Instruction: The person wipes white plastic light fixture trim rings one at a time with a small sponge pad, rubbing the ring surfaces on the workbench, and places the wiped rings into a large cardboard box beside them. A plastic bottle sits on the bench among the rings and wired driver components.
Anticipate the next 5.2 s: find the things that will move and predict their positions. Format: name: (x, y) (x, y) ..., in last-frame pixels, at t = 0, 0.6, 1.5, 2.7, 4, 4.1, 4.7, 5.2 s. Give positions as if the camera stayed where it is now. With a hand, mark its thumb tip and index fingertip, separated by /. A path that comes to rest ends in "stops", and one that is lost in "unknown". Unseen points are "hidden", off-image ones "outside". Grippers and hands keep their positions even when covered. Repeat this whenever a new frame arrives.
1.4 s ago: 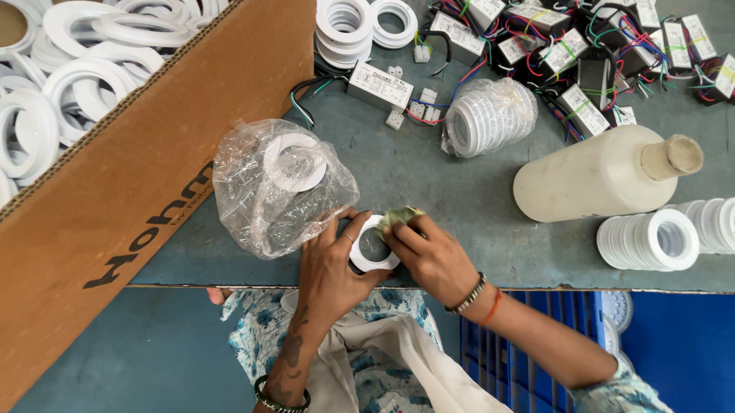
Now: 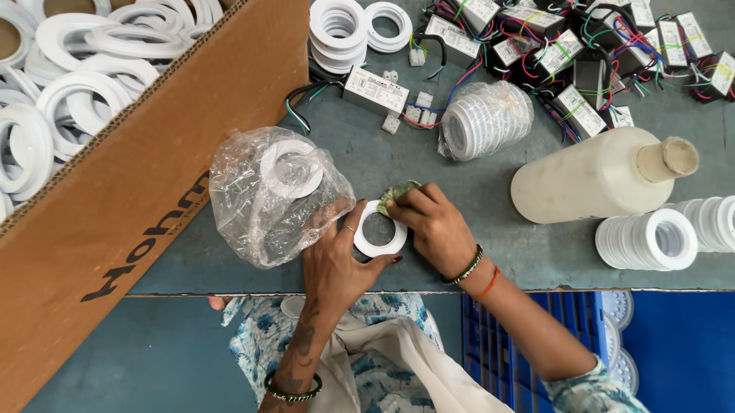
small green sponge pad: (396, 195) (392, 187) (389, 198) (398, 211) (411, 246) (410, 242) (412, 233) (401, 212)
right hand: (411, 223)/(388, 206) (407, 214)/(385, 195) (401, 232)/(376, 212) (413, 242)/(387, 220) (428, 281)/(397, 252) (426, 268)/(398, 245) (429, 262)/(400, 238) (414, 242)/(385, 220)

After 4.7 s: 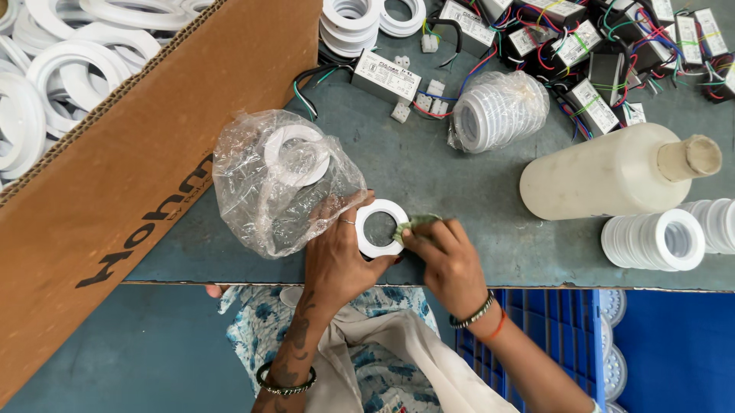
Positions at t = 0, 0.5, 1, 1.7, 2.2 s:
white plastic trim ring: (381, 228) (381, 223) (383, 218) (379, 211) (368, 215)
small green sponge pad: (416, 226) (405, 204) (388, 181) (429, 231) (429, 214)
left hand: (396, 256)/(368, 192) (396, 249)/(363, 184) (400, 244)/(364, 178) (394, 237)/(360, 179) (391, 234)/(344, 207)
right hand: (432, 256)/(404, 230) (417, 235)/(389, 212) (411, 219)/(387, 203) (448, 235)/(418, 220) (446, 203)/(458, 164)

